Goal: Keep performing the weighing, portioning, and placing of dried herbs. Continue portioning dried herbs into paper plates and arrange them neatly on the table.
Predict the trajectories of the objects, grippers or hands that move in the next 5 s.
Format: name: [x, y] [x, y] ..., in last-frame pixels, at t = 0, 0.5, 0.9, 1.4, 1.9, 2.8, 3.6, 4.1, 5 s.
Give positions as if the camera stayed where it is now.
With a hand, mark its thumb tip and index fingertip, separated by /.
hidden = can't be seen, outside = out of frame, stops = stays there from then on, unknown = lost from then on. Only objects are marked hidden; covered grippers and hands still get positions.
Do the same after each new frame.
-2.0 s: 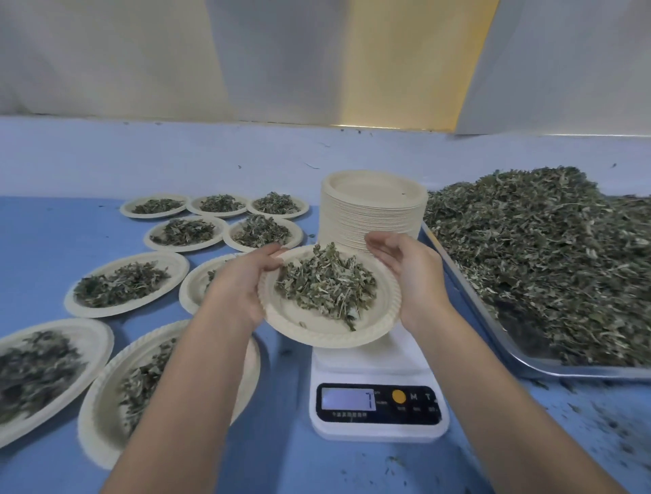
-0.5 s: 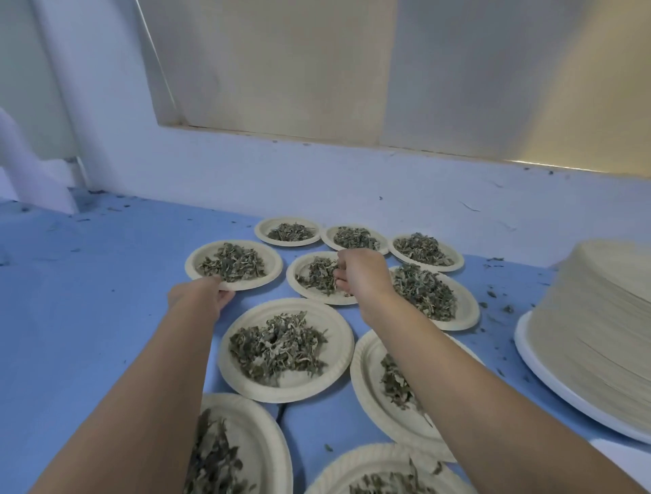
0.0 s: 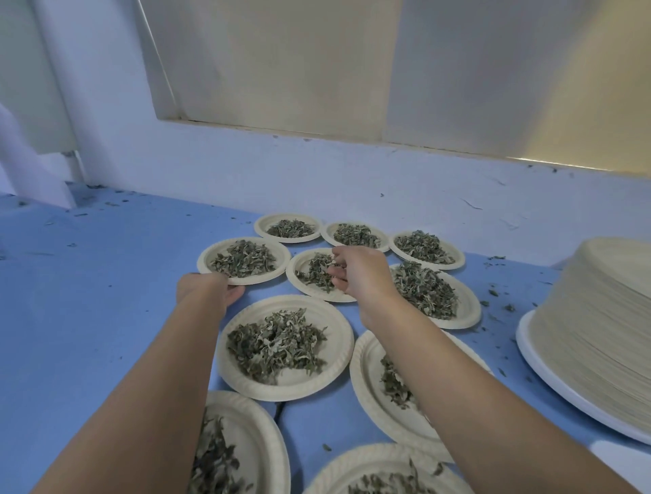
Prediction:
left hand: [225, 283]/[222, 279] [231, 273]/[228, 274] [394, 259]/[409, 259] [586, 313]/[625, 310] [621, 319]/outside [649, 337]/outside [630, 467]/[594, 471] [611, 478]/[573, 485] outside
right hand: [341, 261]/[338, 264] [356, 263]/[345, 259] [479, 271]/[466, 266] outside outside outside outside outside outside

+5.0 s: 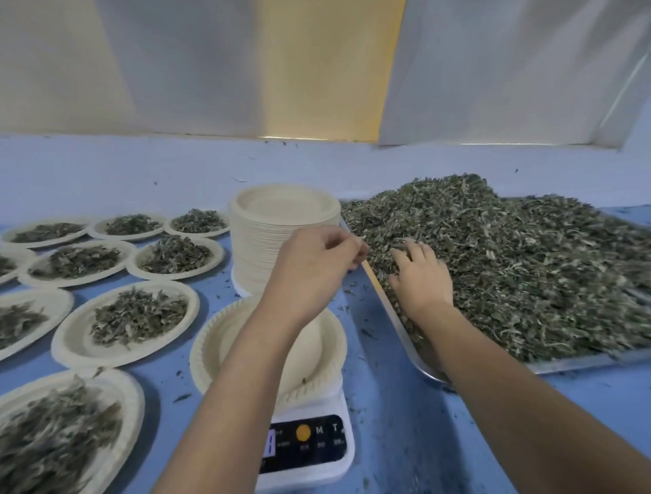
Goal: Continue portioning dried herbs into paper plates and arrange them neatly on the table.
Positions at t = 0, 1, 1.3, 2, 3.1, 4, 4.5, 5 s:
handful of dried herbs: hidden hidden hidden hidden hidden [405, 274] [407, 253] [285, 306]
left hand: [356, 237]/[372, 249] [364, 244]/[377, 256] [365, 247]/[379, 259] [357, 245]/[372, 258] [357, 248]/[371, 262] [353, 251]/[367, 263] [314, 229]/[333, 237] [220, 205]/[243, 209]
right hand: [393, 270]/[395, 244] [397, 265]/[400, 247] [410, 257]/[398, 245] [400, 261]/[402, 286] [380, 276]/[380, 271] [399, 271]/[403, 275] [405, 217]/[394, 227] [248, 274]/[262, 291]

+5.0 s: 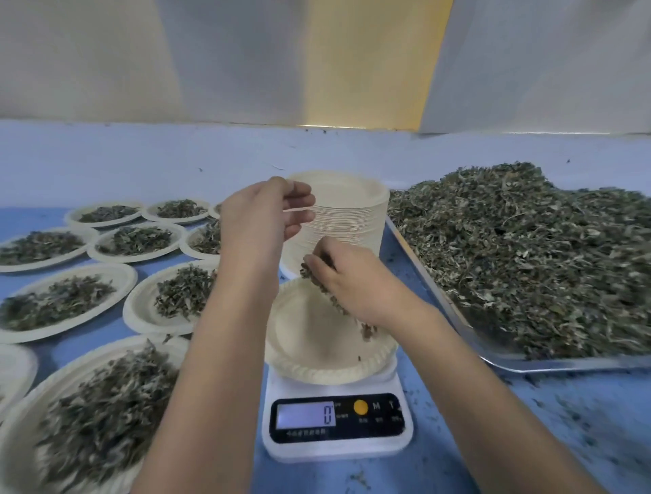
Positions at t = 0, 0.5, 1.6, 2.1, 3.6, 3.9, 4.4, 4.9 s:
handful of dried herbs: [334, 288] [332, 320] stops
handful of dried herbs: hidden hidden hidden hidden [448, 257] [461, 242] [311, 240] [317, 249]
left hand: [285, 184]/[308, 189] [284, 189]/[307, 193] [371, 211]/[392, 220] [365, 210]/[384, 217] [359, 210]/[379, 216] [337, 205]/[361, 207] [287, 195]/[313, 216] [298, 226]/[314, 223]
right hand: [304, 254]/[316, 271] [313, 239]/[325, 272] [465, 274]/[462, 291] [436, 252]/[436, 249] [448, 242]/[445, 245] [465, 219]/[459, 218] [301, 219]/[295, 229] [295, 245]/[299, 223]

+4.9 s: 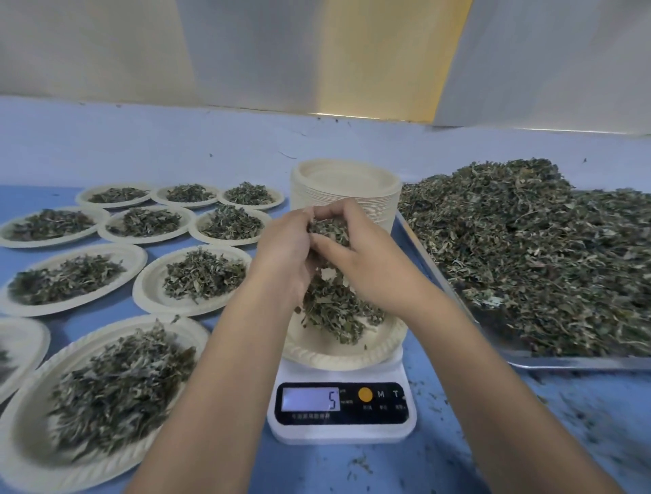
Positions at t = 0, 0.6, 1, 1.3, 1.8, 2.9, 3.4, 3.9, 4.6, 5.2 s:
beige paper plate: [340, 317] [340, 317] [340, 317] [340, 317] [340, 317] [340, 317] [340, 317] [340, 317] [334, 316] [321, 306]
handful of dried herbs: [337, 309] [337, 309] [337, 309] [337, 309] [337, 309] [337, 309] [337, 309] [337, 309] [338, 303] [323, 294]
handful of dried herbs: [328, 236] [302, 241] [295, 238] [293, 237] [318, 246] [462, 237] [491, 254] hidden hidden hidden
left hand: [309, 213]/[325, 210] [282, 214]/[304, 205] [281, 212]/[303, 205] [279, 211]/[300, 204] [315, 215]/[335, 214] [457, 210]/[458, 207] [501, 219]/[520, 229] [403, 201]/[428, 206] [267, 250]/[287, 249] [272, 261]/[275, 250]
right hand: [307, 231]/[311, 209] [310, 253]/[319, 263] [333, 223]/[321, 242] [337, 215]/[320, 223] [325, 222]/[325, 218] [483, 218]/[461, 207] [504, 239]/[500, 228] [424, 215]/[415, 197] [385, 256]/[367, 245] [370, 254]/[355, 239]

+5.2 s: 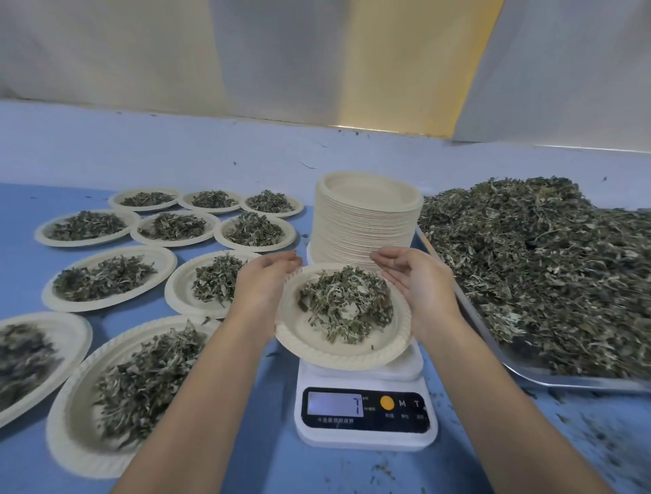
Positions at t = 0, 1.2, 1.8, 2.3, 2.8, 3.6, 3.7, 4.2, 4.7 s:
beige paper plate: [344, 315] [61, 241] outside [4, 278] [16, 272] stops
beige paper plate: hidden hidden hidden hidden hidden [367, 191] [367, 191] [369, 180] [337, 174]
handful of dried herbs: [346, 304] [48, 234] outside outside outside hidden hidden hidden hidden
left hand: [297, 269]/[300, 258] outside outside outside outside [282, 210]/[296, 203] [288, 217]/[300, 210] [302, 225]/[313, 219] [286, 199]/[289, 212]
right hand: [391, 266]/[378, 252] [114, 238]/[113, 243] [112, 234]/[113, 233] [119, 244]/[114, 240] [138, 238]/[130, 233] [347, 194]/[335, 182] [351, 201]/[335, 192] [368, 199]/[349, 195] [319, 231]/[305, 205]

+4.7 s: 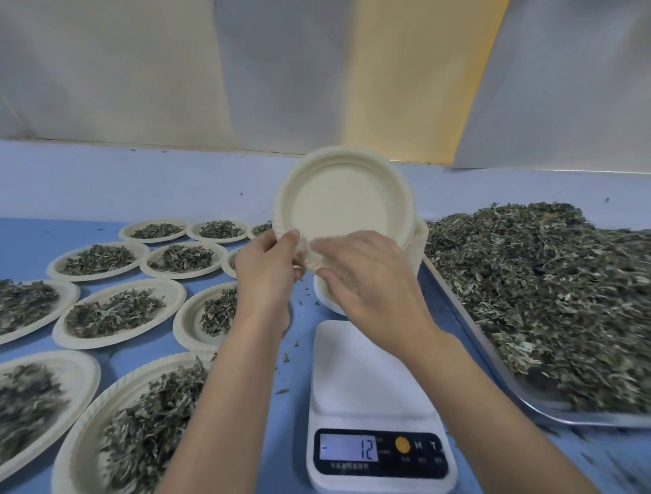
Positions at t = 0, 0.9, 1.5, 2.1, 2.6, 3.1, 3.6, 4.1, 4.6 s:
beige paper plate: [345, 211] [371, 343] [369, 358] stops
left hand: [295, 234]/[298, 247] [314, 306]/[304, 317] [314, 305]/[295, 329] [438, 268]/[449, 290] [501, 259]/[517, 281] [506, 258]/[520, 280] [484, 254]/[498, 276] [471, 253]/[488, 273] [449, 243]/[470, 260]
right hand: [328, 265]/[314, 241] [415, 298]/[435, 311] [414, 307]/[419, 323] [498, 312]/[496, 327] [495, 308]/[477, 303] [495, 313]/[506, 301] [482, 296]/[483, 313] [494, 290]/[473, 269] [463, 299]/[451, 283]

